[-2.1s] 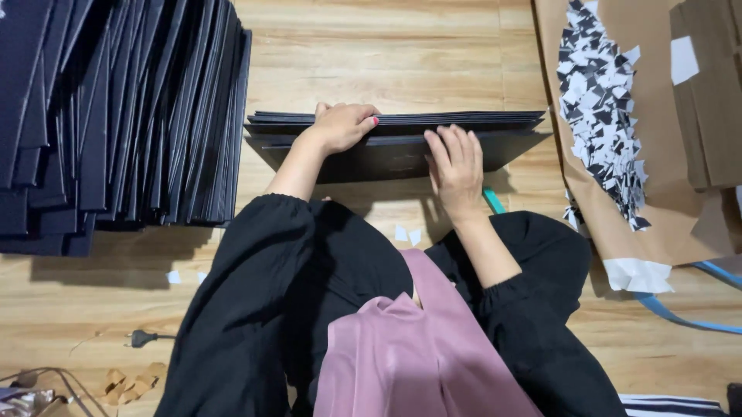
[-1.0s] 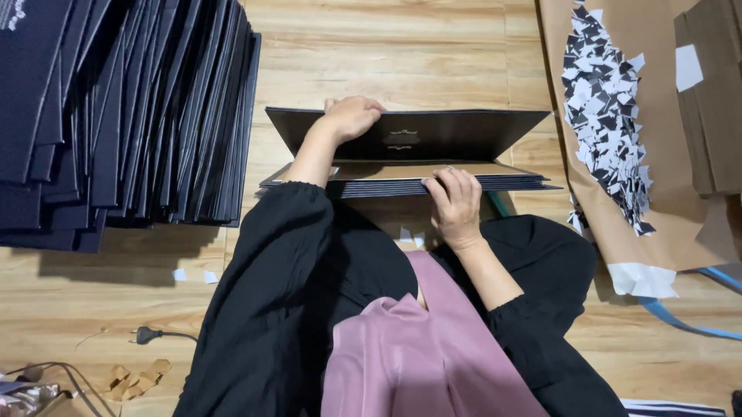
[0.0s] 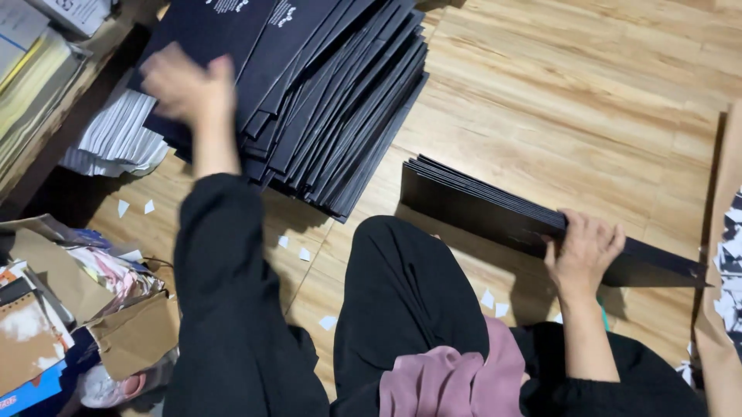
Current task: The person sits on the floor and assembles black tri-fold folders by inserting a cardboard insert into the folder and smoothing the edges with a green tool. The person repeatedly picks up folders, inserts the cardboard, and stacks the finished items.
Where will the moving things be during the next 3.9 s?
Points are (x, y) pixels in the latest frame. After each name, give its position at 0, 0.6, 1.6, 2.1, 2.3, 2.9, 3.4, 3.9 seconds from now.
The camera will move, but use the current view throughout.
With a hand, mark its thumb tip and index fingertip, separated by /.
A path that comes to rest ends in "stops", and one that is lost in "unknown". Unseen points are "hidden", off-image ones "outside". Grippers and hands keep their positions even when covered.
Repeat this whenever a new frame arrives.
stack of black folder covers: (539, 235) (532, 185) (605, 175) stops
pair of black folder covers: (215, 41) (199, 44) (257, 51) (415, 163) (477, 193) (541, 226) (521, 239) (535, 217)
left hand: (228, 64)/(180, 54) (190, 80)/(152, 88) (232, 77)/(227, 76) (468, 266)/(464, 272) (482, 344)/(492, 318) (454, 172)/(429, 127) (407, 209)/(405, 181) (423, 179)/(422, 169)
right hand: (550, 240)/(563, 213) (550, 200)/(578, 171) (517, 274)/(524, 261) (486, 221)/(480, 224) (564, 228)/(578, 233) (642, 293)/(652, 281) (593, 306)/(612, 286) (620, 285)/(630, 284)

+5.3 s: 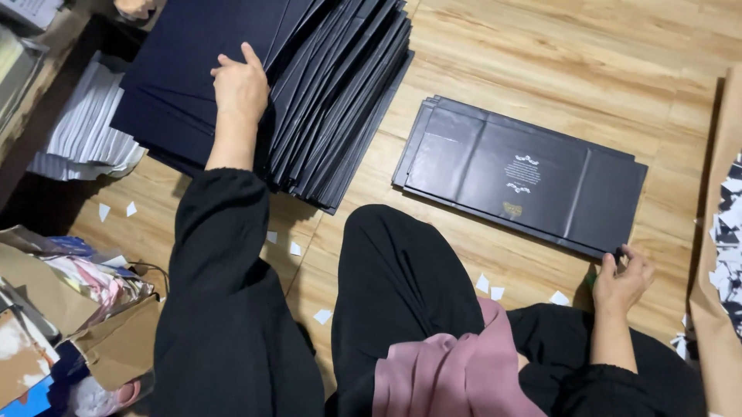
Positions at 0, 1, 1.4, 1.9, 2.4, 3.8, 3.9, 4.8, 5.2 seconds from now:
few black folder covers: (215, 52) (417, 181) (459, 220) (498, 185) (530, 188) (514, 239) (507, 249) (539, 165) (539, 177)
left hand: (253, 79)/(243, 45) (456, 286)/(451, 276) (370, 182)/(363, 182) (433, 161)/(421, 149) (462, 142)/(420, 81) (415, 238)/(428, 238) (420, 231)/(432, 220) (413, 98)/(400, 68) (275, 65)/(233, 33)
right hand: (612, 256)/(623, 246) (443, 244)/(447, 236) (512, 276)/(511, 247) (589, 214)/(584, 199) (607, 207)/(609, 191) (695, 297)/(677, 265) (670, 303)/(652, 273) (675, 224)/(701, 229) (633, 253)/(647, 247)

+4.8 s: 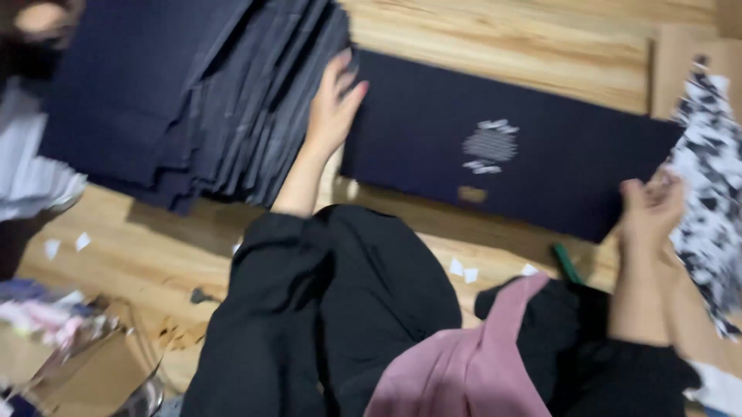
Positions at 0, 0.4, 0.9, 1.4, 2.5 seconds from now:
few black folder covers: (133, 64) (133, 64) (163, 27) (359, 191) (480, 246)
left hand: (361, 88)/(343, 58) (212, 68)/(161, 38) (200, 70)/(181, 42) (391, 260)/(396, 237) (449, 242)/(465, 218)
right hand: (629, 184)/(652, 186) (594, 216)/(607, 209) (554, 227)/(555, 216) (410, 212)/(428, 201) (471, 238)/(466, 224)

